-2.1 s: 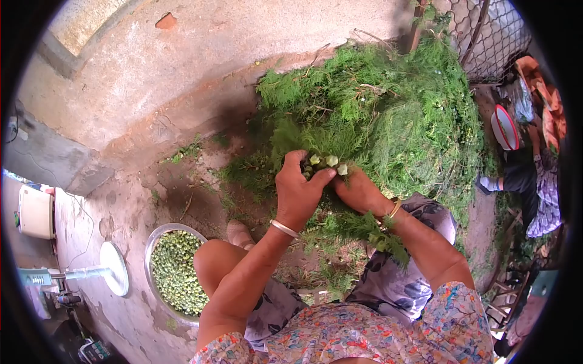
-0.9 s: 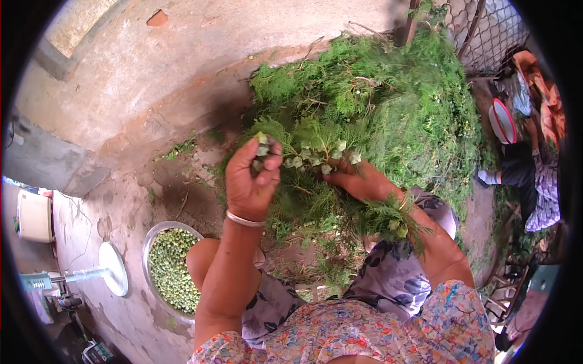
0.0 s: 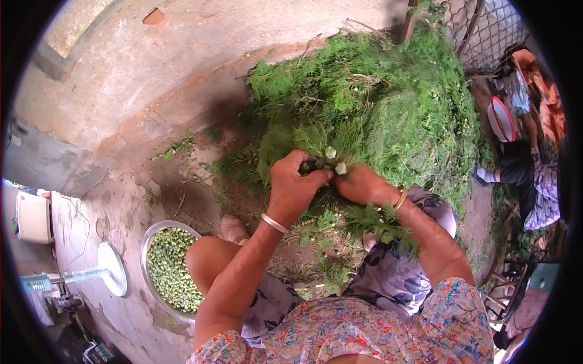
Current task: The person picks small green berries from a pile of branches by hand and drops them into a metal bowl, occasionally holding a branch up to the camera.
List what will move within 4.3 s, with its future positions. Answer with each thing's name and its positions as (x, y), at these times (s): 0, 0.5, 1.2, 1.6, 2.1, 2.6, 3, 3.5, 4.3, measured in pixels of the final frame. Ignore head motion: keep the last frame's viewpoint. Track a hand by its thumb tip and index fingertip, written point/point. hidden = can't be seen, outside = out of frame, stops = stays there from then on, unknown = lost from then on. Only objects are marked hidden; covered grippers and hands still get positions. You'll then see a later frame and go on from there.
green cypress branch: (326, 159) (328, 167) (335, 222) (338, 232) (340, 226) (330, 239) (354, 266) (369, 246) (389, 247)
handful of green berries: (308, 167) hidden hidden (222, 324) hidden hidden hidden hidden hidden
left hand: (328, 175)/(319, 165) (317, 181)/(318, 171) (325, 242)/(323, 235) (212, 323)/(216, 304) (158, 305)/(150, 304) (297, 324)/(286, 300) (348, 311)/(346, 300) (345, 292)/(345, 293) (374, 289)/(377, 282)
right hand: (335, 178)/(324, 169) (330, 185)/(318, 175) (338, 244)/(327, 237) (352, 251)/(346, 234) (371, 267)/(357, 223) (330, 261)/(319, 246) (358, 301)/(349, 261) (450, 281)/(455, 269) (414, 270)/(425, 266)

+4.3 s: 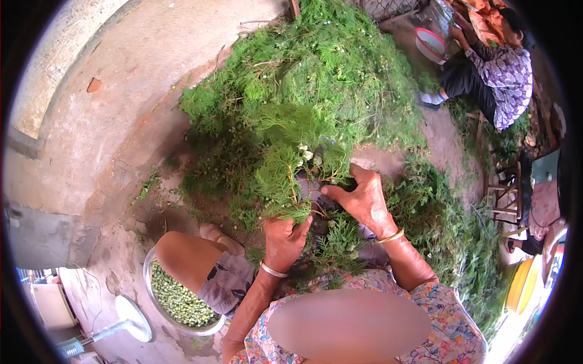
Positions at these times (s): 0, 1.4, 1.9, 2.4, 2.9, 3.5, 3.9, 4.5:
green cypress branch: (299, 177) (303, 183) (311, 177) (307, 174) (323, 175) (321, 173) (322, 172) (318, 178)
handful of green berries: hidden (352, 186) hidden hidden hidden (356, 173) (348, 175) (356, 173)
left hand: (307, 221)/(303, 213) (306, 220)/(307, 217) (319, 225)/(315, 222) (313, 231)/(307, 228) (319, 231)/(316, 225) (315, 237)/(312, 228) stops
right hand: (329, 187)/(345, 181) (339, 189)/(344, 180) (363, 169)/(365, 166) (340, 163)/(348, 164) (358, 165)/(359, 170) (348, 175)/(354, 164) (336, 181)/(348, 167) (353, 158)/(353, 160)

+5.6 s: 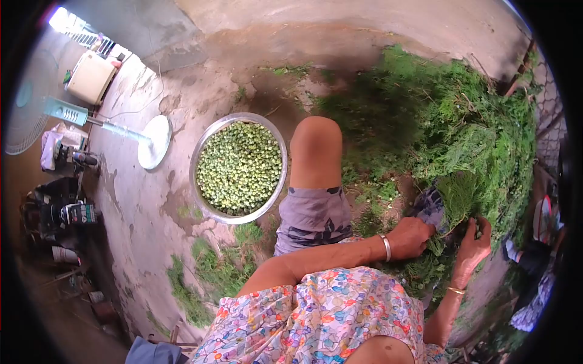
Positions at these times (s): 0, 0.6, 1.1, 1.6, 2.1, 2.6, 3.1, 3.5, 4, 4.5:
handful of green berries: hidden (478, 231) (478, 239) (479, 247) (475, 230) (469, 227) (472, 209) (475, 187) hidden hidden
left hand: (420, 244)/(425, 234) (420, 242)/(425, 233) (417, 241)/(421, 235) (415, 236)/(415, 231) (417, 237)/(411, 233) (413, 236)/(412, 232) (413, 237)/(414, 231) (412, 235)/(416, 226) (408, 226)/(415, 217) (413, 238)/(413, 227)
right hand: (475, 221)/(480, 217) (473, 230)/(478, 223) (482, 233)/(482, 231) (487, 230)/(484, 230) (467, 224)/(471, 229) (462, 226)/(470, 218) (482, 223)/(481, 226) (493, 175)/(476, 160) (289, 93)/(280, 97) (487, 226)/(489, 221)

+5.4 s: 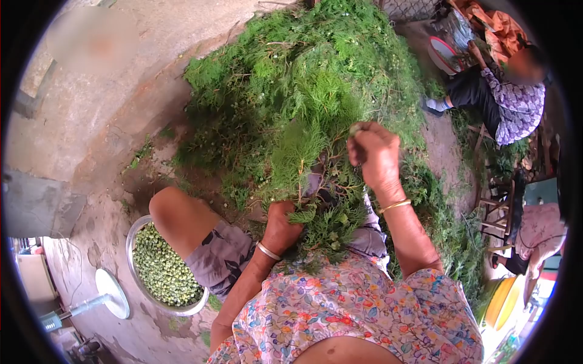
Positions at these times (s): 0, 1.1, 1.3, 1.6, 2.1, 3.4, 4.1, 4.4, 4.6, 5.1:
green cypress branch: (314, 164) (321, 163) (322, 164) (323, 164) (324, 164) (321, 171) (307, 160) (299, 160) (303, 161) (323, 162)
handful of green berries: (354, 131) hidden hidden hidden hidden (369, 129) (364, 199) (353, 199) (355, 199) (360, 199)
left hand: (301, 216)/(294, 216) (303, 226)/(292, 211) (303, 227)/(294, 212) (309, 227)/(299, 214) (317, 212)/(318, 206) (318, 206)/(311, 206) (318, 189)/(311, 187) (316, 189)/(312, 191) (315, 194)/(318, 189) (328, 204)/(323, 204)
right hand: (357, 134)/(352, 133) (366, 162)/(349, 157) (363, 176)/(355, 157) (363, 187)/(351, 159) (360, 179)/(359, 157) (372, 115)/(364, 117) (351, 203)/(356, 188) (349, 202)/(352, 184) (349, 199)/(352, 184) (377, 169)/(375, 168)

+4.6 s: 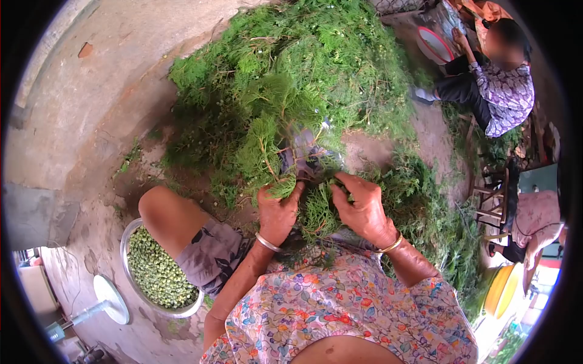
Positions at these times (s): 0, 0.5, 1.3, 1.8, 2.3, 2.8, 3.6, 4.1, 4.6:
green cypress branch: (287, 155) (308, 155) (293, 154) (290, 154) (289, 156) (284, 163) (289, 164) (286, 165) (283, 169)
handful of green berries: (342, 192) (348, 191) (356, 190) (340, 170) (345, 169) (391, 155) (369, 193) (353, 184) (398, 154)
left hand: (301, 189)/(303, 183) (315, 198)/(310, 198) (307, 189)/(299, 193) (303, 196)/(304, 194) (307, 193)/(301, 195) (287, 194)/(287, 188) (296, 193)/(290, 185) (294, 194)/(292, 188) (277, 212)/(284, 190)
right hand: (336, 192)/(338, 176) (364, 160)/(362, 159) (342, 199)/(350, 189) (332, 176)/(343, 157) (335, 172)/(342, 158) (386, 145)/(385, 141) (362, 179)/(359, 176) (341, 185)/(345, 174) (409, 141)/(395, 136)

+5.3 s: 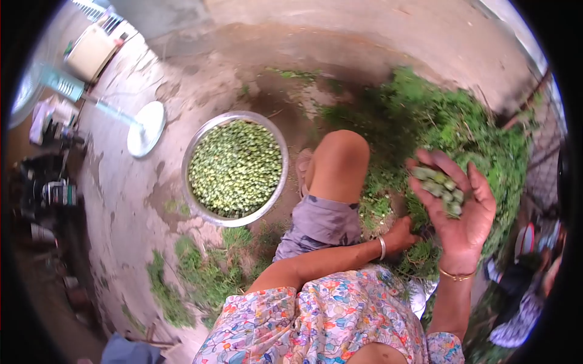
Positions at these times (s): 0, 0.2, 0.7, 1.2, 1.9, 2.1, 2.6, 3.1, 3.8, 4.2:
green cypress branch: (419, 241) (419, 233) (417, 209) (422, 210) (429, 210) (430, 213) (437, 212) (427, 159) (448, 173) (451, 175)
handful of green berries: (441, 188) (256, 143) hidden hidden hidden hidden hidden hidden hidden hidden
few green berries: hidden hidden hidden hidden hidden hidden (460, 272) (467, 292) (423, 253) (435, 258)
left hand: (421, 237)/(418, 223) (419, 234)/(416, 221) (416, 219)/(417, 211) (404, 201)/(413, 217) (411, 230)/(424, 214) (420, 230)/(421, 213) (432, 223)/(429, 222) (411, 174)/(418, 177) (429, 182)/(439, 188) (428, 190)/(438, 194)
right hand: (478, 166)/(439, 153) (369, 62)/(329, 76) (471, 202)/(457, 192) (460, 250)/(461, 246) (442, 269)/(447, 251) (444, 274)/(446, 255) (455, 275)/(460, 268) (469, 292)/(468, 287) (421, 259)/(422, 246) (429, 259)/(430, 254)

